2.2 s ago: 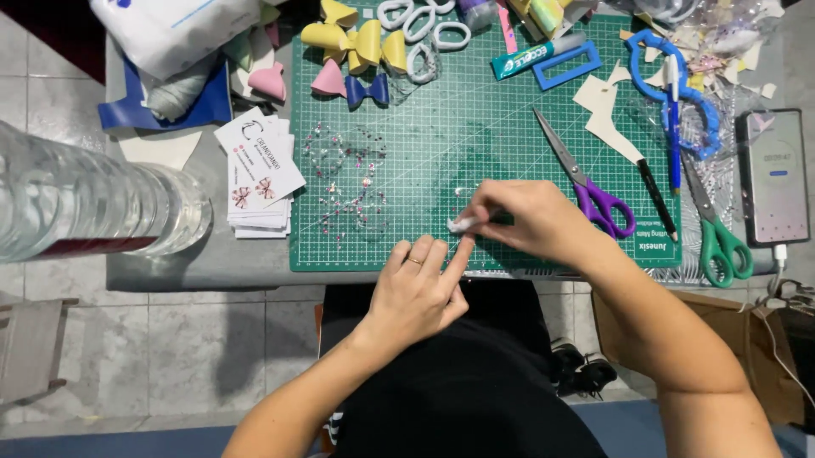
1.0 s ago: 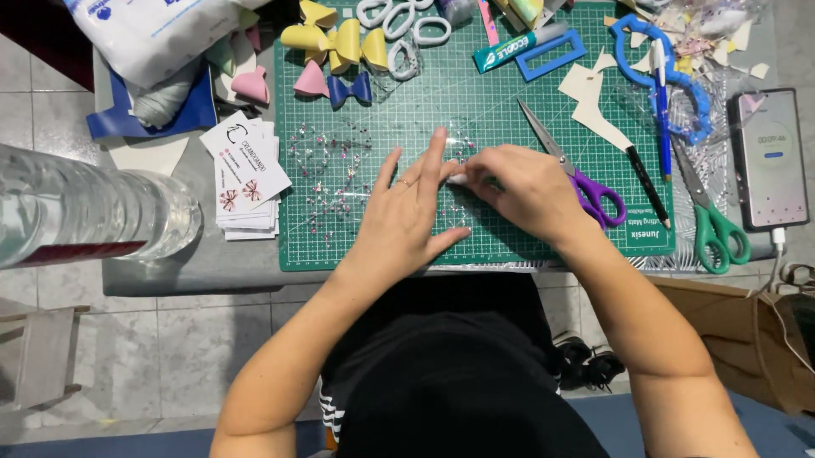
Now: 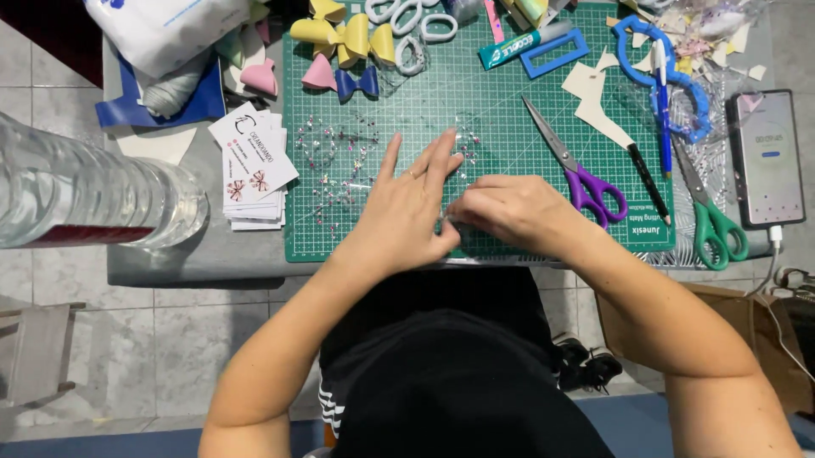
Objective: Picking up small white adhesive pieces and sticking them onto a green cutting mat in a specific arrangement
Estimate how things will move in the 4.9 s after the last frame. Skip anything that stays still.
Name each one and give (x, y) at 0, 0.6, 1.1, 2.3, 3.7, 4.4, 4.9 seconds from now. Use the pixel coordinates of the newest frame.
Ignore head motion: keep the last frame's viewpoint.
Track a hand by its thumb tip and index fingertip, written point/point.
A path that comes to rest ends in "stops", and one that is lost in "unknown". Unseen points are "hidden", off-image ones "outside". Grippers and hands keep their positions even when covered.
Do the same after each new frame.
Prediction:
white cotton wad: (452, 216) (466, 249) (471, 246) (468, 253) (560, 242) (564, 221) (485, 190)
clear glitter vinyl cutout: (463, 178) (467, 185) (464, 184) (468, 188) (347, 199) (361, 189) (361, 189)
left hand: (449, 228)/(449, 127) (461, 203)/(471, 114) (461, 204)/(471, 119) (463, 203)/(472, 126) (371, 208)/(346, 135) (470, 160)/(472, 171) (461, 221)/(459, 217)
right hand: (460, 216)/(468, 218) (475, 244)/(475, 248) (483, 245)/(475, 243) (479, 256)/(472, 254) (566, 246)/(583, 241) (566, 222)/(594, 225) (492, 201)/(507, 202)

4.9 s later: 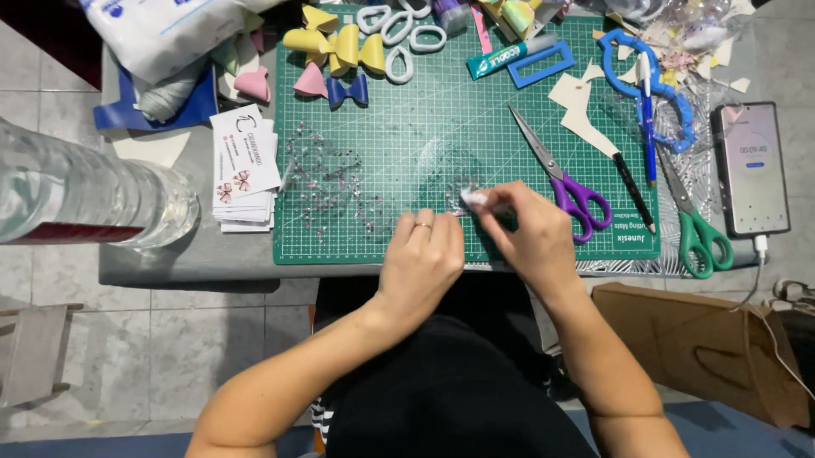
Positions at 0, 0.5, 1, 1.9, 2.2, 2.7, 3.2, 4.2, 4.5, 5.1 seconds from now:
white cotton wad: (472, 197) (473, 191) (471, 202) (448, 219) (458, 197) (452, 214) (452, 228) (454, 194) (459, 159) (471, 183)
clear glitter vinyl cutout: (456, 191) (457, 196) (456, 203) (441, 219) (449, 215) (448, 207) (452, 205) (454, 210) (457, 202) (464, 200)
left hand: (448, 227)/(446, 223) (463, 255)/(458, 221) (458, 260)/(458, 223) (448, 278)/(447, 241) (443, 287)/(449, 241) (430, 290)/(449, 244) (426, 290)/(459, 241) (435, 298)/(452, 244) (437, 298)/(450, 244) (450, 297)/(464, 230)
right hand: (479, 208)/(493, 209) (478, 198)/(480, 187) (482, 203)/(479, 200) (456, 222)/(457, 218) (470, 198)/(471, 199) (457, 218)/(458, 217) (461, 228)/(457, 226) (464, 198)/(473, 187) (468, 165)/(475, 160) (479, 189)/(493, 182)

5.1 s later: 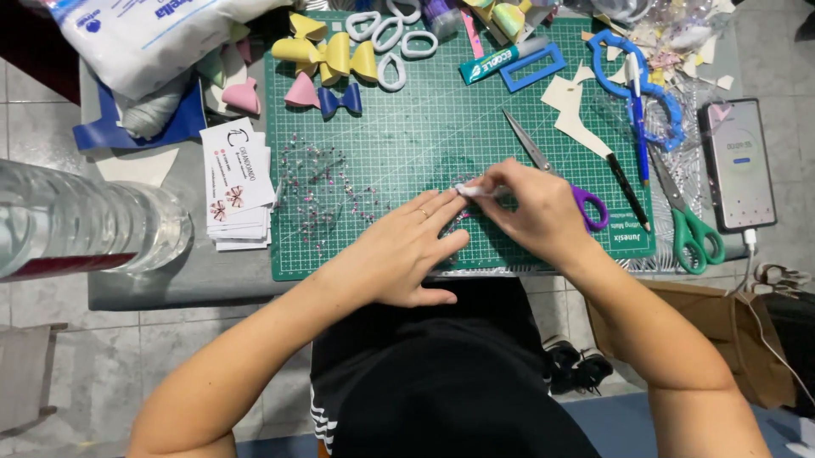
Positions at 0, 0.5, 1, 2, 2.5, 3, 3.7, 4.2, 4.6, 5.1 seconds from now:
white cotton wad: (467, 190) (470, 172) (455, 177) (468, 168) (472, 212) (467, 202) (455, 231) (470, 237) (460, 264) (446, 266)
left hand: (451, 304)/(462, 236) (464, 303)/(467, 219) (462, 308)/(460, 221) (466, 306)/(463, 221) (458, 240)/(468, 168) (454, 253)/(473, 150) (449, 254)/(471, 150) (447, 253)/(475, 154) (455, 234)/(492, 155) (452, 234)/(489, 154)
right hand: (475, 195)/(489, 189) (478, 178)/(493, 174) (462, 182)/(474, 176) (475, 178)/(489, 173) (488, 217)/(495, 211) (479, 205)/(478, 205) (467, 230)/(463, 230) (480, 237)/(484, 241) (472, 267)/(471, 268) (461, 277)/(456, 268)

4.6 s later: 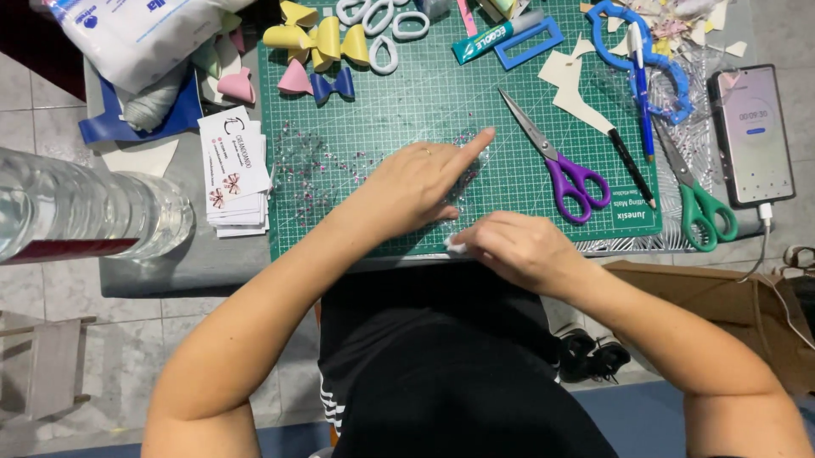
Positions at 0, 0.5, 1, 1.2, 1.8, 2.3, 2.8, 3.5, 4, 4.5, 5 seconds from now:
white cotton wad: (455, 244) (439, 246) (441, 249) (471, 246) (486, 193) (453, 196) (471, 237) (555, 178) (511, 185) (451, 203) (449, 156)
clear glitter vinyl cutout: (466, 178) (464, 181) (464, 182) (464, 184) (459, 186) (462, 184) (462, 188) (469, 281) (453, 206) (448, 203) (442, 192)
left hand: (453, 217)/(486, 133) (451, 217)/(483, 133) (454, 217)/(482, 135) (452, 217)/(482, 136) (453, 227)/(477, 136) (448, 248)/(475, 135) (452, 261)/(481, 151) (477, 297)/(479, 282) (463, 218)/(449, 200) (460, 274)/(448, 239) (461, 281)/(442, 236)
right hand: (466, 246)/(466, 248) (454, 256)/(450, 248) (455, 247)/(446, 246) (487, 246)/(497, 243) (492, 198)/(506, 199) (463, 195)/(464, 193) (483, 239)/(486, 228) (563, 181)/(578, 161) (509, 194)/(539, 174) (463, 210)/(467, 202) (456, 159)/(458, 152)

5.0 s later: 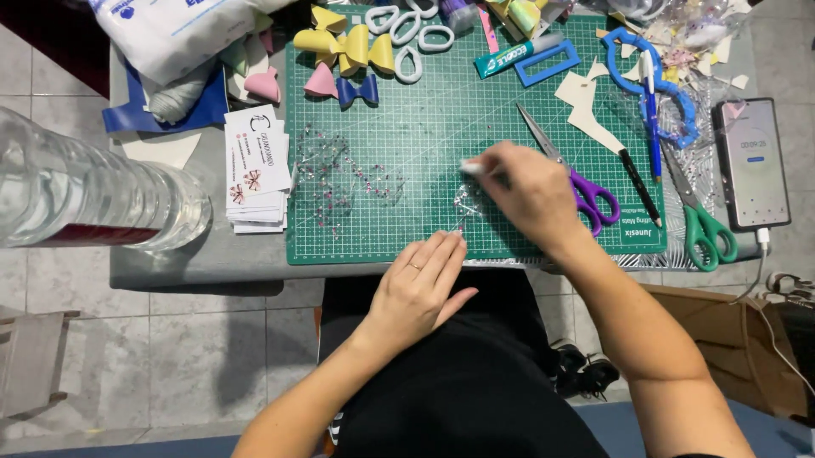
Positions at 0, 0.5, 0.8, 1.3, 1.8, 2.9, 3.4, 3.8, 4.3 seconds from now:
white cotton wad: (471, 167) (466, 177) (492, 196) (497, 163) (483, 169) (527, 155) (475, 184) (449, 208) (440, 222)
clear glitter vinyl cutout: (465, 201) (462, 203) (466, 197) (470, 194) (465, 194) (466, 178) (470, 191) (469, 179) (465, 177)
left hand: (479, 289)/(463, 244) (475, 286)/(463, 246) (484, 278)/(463, 240) (494, 274)/(466, 244) (495, 276)/(467, 246) (493, 246)/(480, 186) (476, 247)/(469, 130) (469, 250)/(468, 126) (463, 248)/(468, 130)
right hand: (478, 170)/(481, 164) (474, 181)/(487, 181) (503, 204)/(520, 200) (508, 170)/(521, 171) (486, 174)/(499, 177) (527, 164)/(552, 161) (490, 192)/(493, 183) (460, 210)/(467, 207) (456, 220)/(456, 223)

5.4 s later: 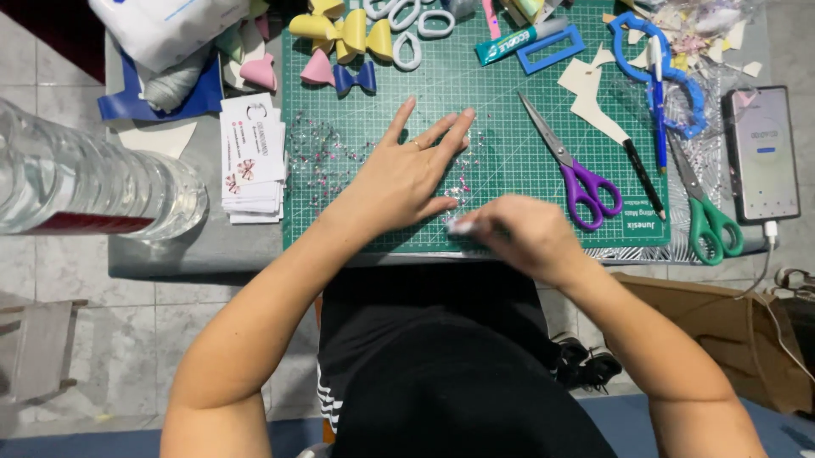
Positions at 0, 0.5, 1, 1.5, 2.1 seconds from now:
white cotton wad: (458, 226) (462, 179) (457, 243) (501, 205) (501, 200)
clear glitter vinyl cutout: (460, 176) (460, 186) (462, 180) (456, 185) (445, 195)
left hand: (455, 208)/(469, 112) (455, 209)/(467, 115) (456, 209)/(467, 114) (445, 196)/(462, 150) (449, 266)/(450, 208)
right hand: (468, 228)/(480, 233) (467, 186)/(482, 184) (460, 247)/(475, 254) (512, 205)/(523, 187) (507, 211)/(505, 189)

